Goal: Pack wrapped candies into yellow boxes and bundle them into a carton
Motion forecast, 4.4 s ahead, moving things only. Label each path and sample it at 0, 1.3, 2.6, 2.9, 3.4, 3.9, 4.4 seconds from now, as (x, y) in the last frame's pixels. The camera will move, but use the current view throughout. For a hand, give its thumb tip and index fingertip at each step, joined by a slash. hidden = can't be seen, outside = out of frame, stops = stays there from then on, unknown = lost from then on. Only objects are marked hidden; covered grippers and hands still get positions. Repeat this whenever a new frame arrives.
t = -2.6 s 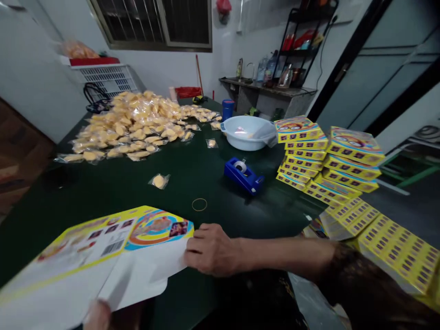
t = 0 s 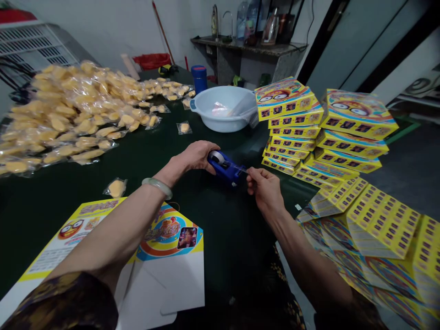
white and yellow display carton: (131, 266) (118, 274) outside outside outside hidden outside
left hand: (216, 172)/(221, 151) outside/(118, 316) outside unknown
right hand: (248, 168)/(252, 175) (197, 288)/(193, 287) outside outside unknown

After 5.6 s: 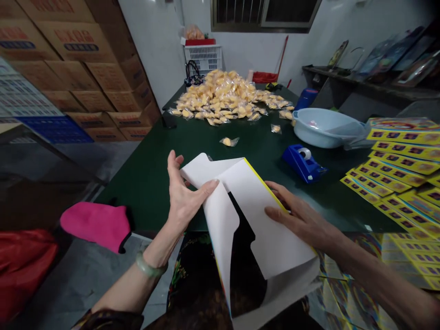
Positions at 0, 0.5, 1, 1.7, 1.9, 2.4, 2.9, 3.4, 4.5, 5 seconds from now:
white and yellow display carton: (247, 229) (255, 242) (256, 249) (257, 254) (259, 244) (256, 221) (258, 224) (258, 221) (259, 203) (258, 199)
right hand: (265, 205)/(260, 183) (272, 210)/(261, 183) (270, 211)/(257, 186) (266, 206)/(254, 185) (310, 203)/(287, 175) (274, 214)/(294, 180) (274, 212)/(301, 186) (278, 210)/(305, 185) (288, 238)/(284, 229) (271, 208)/(296, 187)

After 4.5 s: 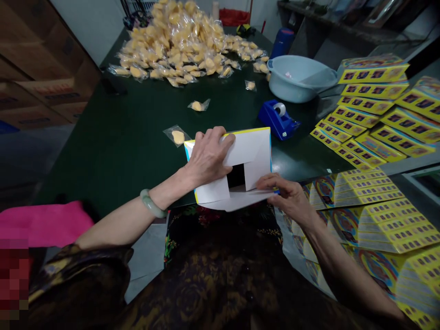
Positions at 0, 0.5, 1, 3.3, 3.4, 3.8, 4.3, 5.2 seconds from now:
white and yellow display carton: (234, 170) (232, 167) (230, 165) (257, 148) (254, 137) (199, 151) (204, 162) (210, 161)
left hand: (223, 162)/(231, 141) (231, 162)/(231, 142) (218, 175)/(180, 140) (239, 189)/(240, 190) (244, 188)/(244, 189) (172, 161)/(188, 153) (166, 177)/(124, 153) (194, 173)/(182, 133)
right hand: (263, 197)/(259, 189) (246, 173)/(269, 147) (244, 170)/(276, 137) unknown

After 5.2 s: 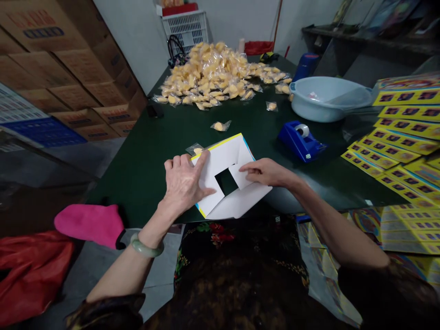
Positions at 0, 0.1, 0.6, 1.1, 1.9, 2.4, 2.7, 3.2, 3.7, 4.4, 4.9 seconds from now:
white and yellow display carton: (228, 178) (229, 178) (228, 179) (225, 174) (224, 175) (224, 177) (224, 176) (255, 153) (242, 152) (242, 161) (266, 161)
left hand: (212, 189)/(205, 152) (213, 190)/(206, 153) (212, 189)/(209, 155) (209, 186)/(207, 155) (202, 169)/(201, 155) (199, 168)/(199, 164) (202, 173)/(196, 166) (252, 232)/(260, 228) (257, 189)/(257, 191) (239, 190)/(248, 184) (326, 132)/(313, 130)
right hand: (250, 176)/(242, 173) (248, 179)/(239, 176) (271, 192)/(266, 176) (240, 174)/(252, 178) (237, 183)/(223, 174) (243, 181)/(244, 169) (243, 184)/(262, 165) (284, 185)/(283, 176) (268, 180)/(286, 157) (278, 145)/(275, 139) outside

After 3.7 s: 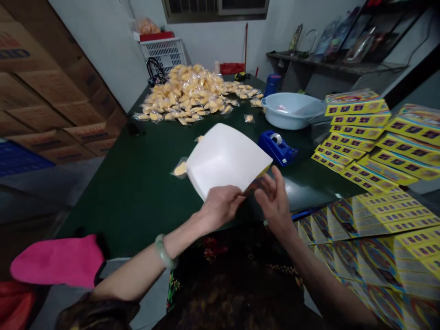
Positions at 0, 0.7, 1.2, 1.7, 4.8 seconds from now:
white and yellow display carton: (225, 163) (226, 171) (230, 179) stops
bunch of yellow candy boxes: (356, 111) (356, 111) (356, 111) (346, 107) (257, 172)
left hand: (243, 196)/(243, 198) (227, 200)/(235, 192) (290, 141)/(281, 140) (361, 76)/(340, 106) (383, 119)/(359, 106)
right hand: (251, 187)/(264, 164) (257, 153)/(254, 148) (434, 140)/(411, 141) outside/(421, 129) (437, 121)/outside

